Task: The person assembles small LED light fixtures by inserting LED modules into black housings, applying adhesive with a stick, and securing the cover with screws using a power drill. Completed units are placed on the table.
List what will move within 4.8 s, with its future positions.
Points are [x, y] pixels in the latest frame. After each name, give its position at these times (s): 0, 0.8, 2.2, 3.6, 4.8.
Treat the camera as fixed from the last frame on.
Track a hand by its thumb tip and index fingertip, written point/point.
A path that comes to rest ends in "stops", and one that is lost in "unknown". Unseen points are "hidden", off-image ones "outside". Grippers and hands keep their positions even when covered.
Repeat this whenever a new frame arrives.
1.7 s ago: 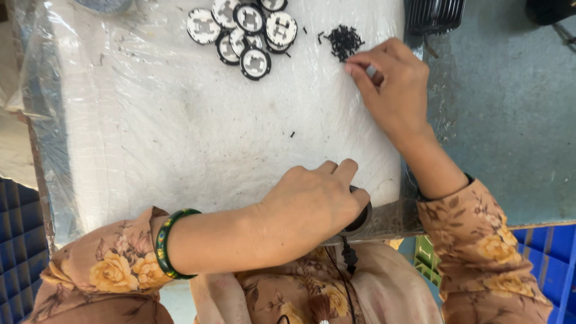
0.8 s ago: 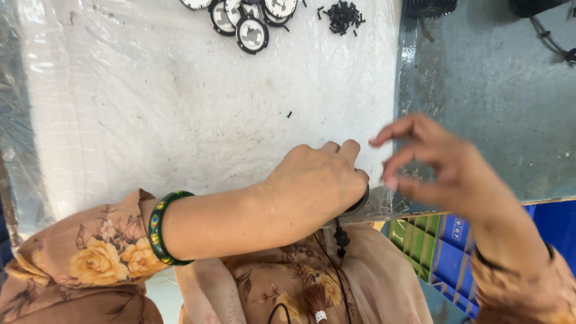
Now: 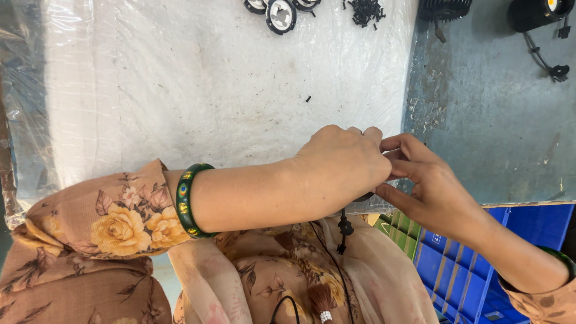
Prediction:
left hand: [356, 180]/[367, 168] [348, 182]/[352, 170] [345, 177]/[353, 169] [353, 178]/[355, 175] [346, 175]/[355, 164]
right hand: [376, 192]/[366, 170] [354, 189]/[359, 170] unknown

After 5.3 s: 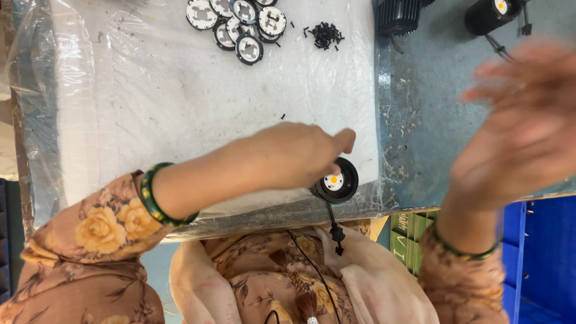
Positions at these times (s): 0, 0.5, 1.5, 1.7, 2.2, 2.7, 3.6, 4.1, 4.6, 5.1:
black cylindrical LED light housing: [335, 180] [331, 189] [331, 199] [331, 199] [328, 196] [324, 192] [321, 192] stops
left hand: [334, 172]/[340, 149] [302, 208]/[347, 179] [299, 210]/[352, 186] [300, 210]/[351, 188] [300, 201]/[345, 170] [274, 120]/[271, 115] [308, 187]/[304, 187] [287, 83]/[281, 68] [271, 23]/[265, 18] [315, 107]/[313, 104]
right hand: [509, 130]/[489, 80] [327, 210]/[337, 208] [317, 216]/[321, 207] [315, 215]/[321, 206] [315, 215]/[320, 206] [313, 210]/[318, 200] [305, 204]/[313, 199] [300, 206]/[312, 200] [300, 207]/[314, 201] [300, 209]/[324, 200]

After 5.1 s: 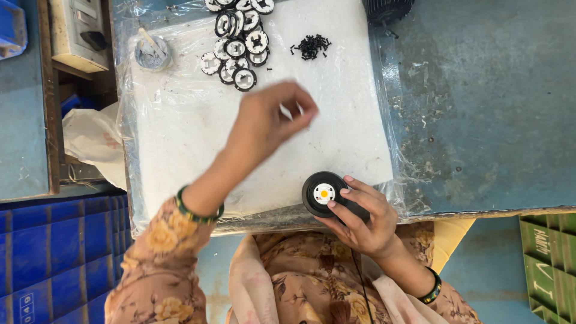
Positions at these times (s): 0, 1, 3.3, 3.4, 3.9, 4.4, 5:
black cylindrical LED light housing: [329, 196] [328, 194] [338, 178] stops
green power screwdriver: hidden hidden [491, 120] [514, 153] [469, 161] [460, 162] [524, 173]
left hand: [310, 112]/[308, 110] [315, 194]/[346, 171] [310, 195]/[334, 191] [311, 197]/[333, 193] [314, 200]/[335, 195] stops
right hand: [318, 213]/[332, 203] [315, 214]/[334, 202] outside outside [575, 187]/outside [574, 184]/outside outside

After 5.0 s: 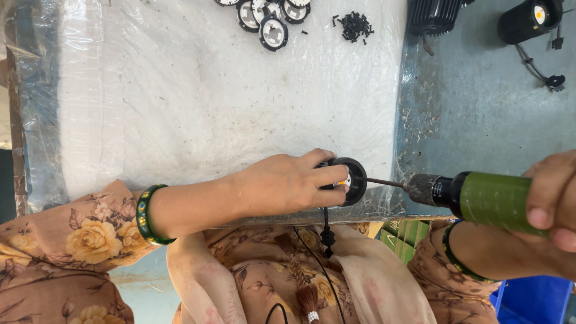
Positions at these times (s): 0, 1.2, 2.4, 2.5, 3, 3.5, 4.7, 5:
green power screwdriver: [482, 198] [470, 199] [488, 206] [481, 206] [468, 194] [456, 193] [489, 191] [489, 213]
left hand: [312, 195]/[338, 196] [317, 199]/[339, 197] [324, 203]/[351, 172] [330, 213]/[350, 159] [328, 208]/[352, 160] [330, 213]/[357, 161] [329, 208]/[355, 165] [326, 216]/[352, 171]
right hand: [567, 230]/[562, 239] [555, 235]/[551, 241] [565, 236]/[571, 247] [564, 232]/[571, 243] [542, 225]/[543, 236] [510, 204]/[532, 225] outside/[565, 232] outside

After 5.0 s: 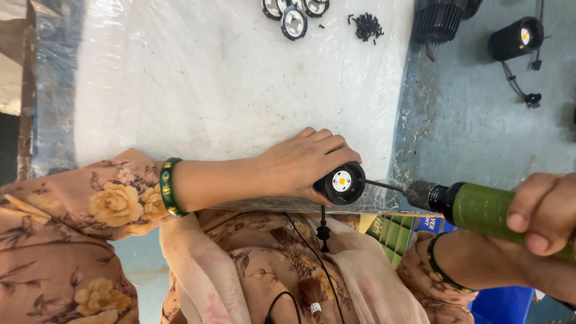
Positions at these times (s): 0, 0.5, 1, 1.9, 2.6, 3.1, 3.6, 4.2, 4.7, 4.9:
green power screwdriver: [475, 208] [469, 207] [464, 211] [509, 163] [513, 174] [517, 184] [473, 227] [471, 227] [461, 230] [440, 228]
left hand: [325, 206]/[354, 163] [325, 207]/[355, 163] [335, 218]/[358, 169] [316, 208]/[353, 167] [320, 205]/[351, 166] [327, 199]/[346, 152] [336, 204]/[355, 152] [332, 203]/[354, 153] [334, 212]/[357, 159] [338, 208]/[355, 161]
right hand: [566, 242]/[560, 244] outside/[559, 246] [551, 258]/[554, 245] [555, 198]/[551, 203] unknown

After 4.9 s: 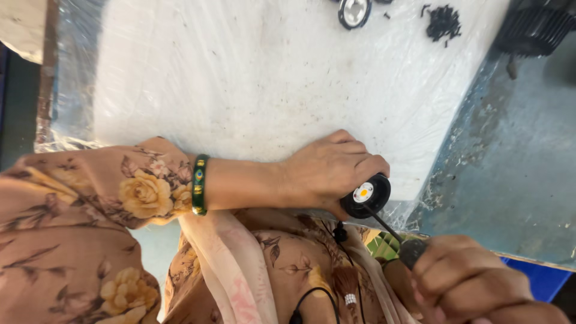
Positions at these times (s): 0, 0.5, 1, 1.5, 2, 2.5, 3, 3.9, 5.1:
black cylindrical LED light housing: [365, 194] [361, 188] [360, 187] [362, 187] [363, 189] [364, 191] [358, 184] [361, 185] [360, 179]
green power screwdriver: [459, 290] [533, 297] [527, 267] [516, 252] [518, 256] [525, 256] [547, 244] [510, 261] [509, 295]
left hand: [350, 218]/[380, 176] [346, 211]/[380, 170] [348, 211]/[381, 169] [345, 210]/[382, 167] [343, 210]/[381, 170] [344, 214]/[381, 174] [342, 206]/[378, 170] [346, 205]/[381, 172] [342, 199]/[377, 164]
right hand: [477, 319]/[483, 311] outside [544, 287]/[560, 272] [535, 261]/[547, 247] [527, 279]/[540, 255] [518, 286]/[530, 258] [517, 257]/[536, 240] [492, 264]/[506, 247] [440, 291]/[440, 277]

